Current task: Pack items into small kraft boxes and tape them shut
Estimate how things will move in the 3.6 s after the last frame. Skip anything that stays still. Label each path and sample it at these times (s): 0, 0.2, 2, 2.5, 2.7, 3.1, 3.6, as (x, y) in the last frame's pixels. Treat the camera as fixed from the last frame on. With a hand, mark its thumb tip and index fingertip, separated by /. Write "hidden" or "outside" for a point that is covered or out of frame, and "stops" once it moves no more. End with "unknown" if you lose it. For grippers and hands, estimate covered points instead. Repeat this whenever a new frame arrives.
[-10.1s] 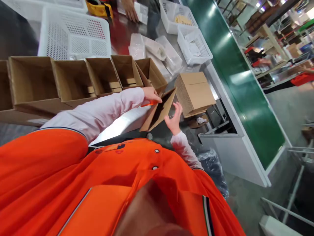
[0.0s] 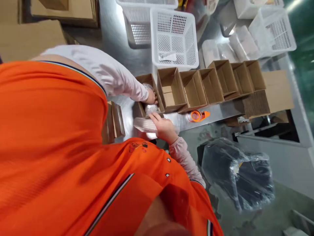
bubble-wrapped item: (150, 102) (153, 108) (152, 104) stops
bubble-wrapped item: (152, 125) (156, 133) (166, 97) (167, 92) stops
bubble-wrapped item: (210, 52) (210, 52) (210, 52) (210, 52) (210, 52) (208, 37) (223, 53)
left hand: (154, 103)/(154, 105) (155, 103)/(162, 100) unknown
right hand: (158, 129)/(149, 116) (169, 141)/(165, 122) (169, 107)/(165, 106) unknown

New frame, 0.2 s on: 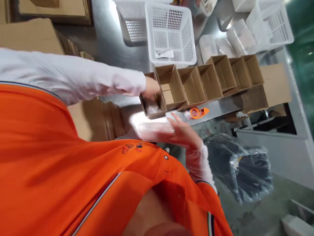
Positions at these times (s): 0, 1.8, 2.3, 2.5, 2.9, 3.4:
bubble-wrapped item: (156, 130) (165, 93) (166, 88) stops
bubble-wrapped item: (208, 48) (208, 48) (208, 48) (208, 48) (206, 30) (222, 46)
right hand: (169, 137)/(164, 119) (169, 104)/(164, 102) unknown

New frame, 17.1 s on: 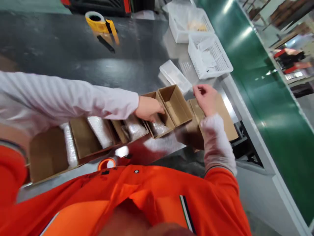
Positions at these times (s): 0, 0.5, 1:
bubble-wrapped item: (175, 77) (183, 68) (204, 45)
left hand: (155, 121)/(163, 117) (129, 107)/(134, 103) (194, 71)/(195, 62)

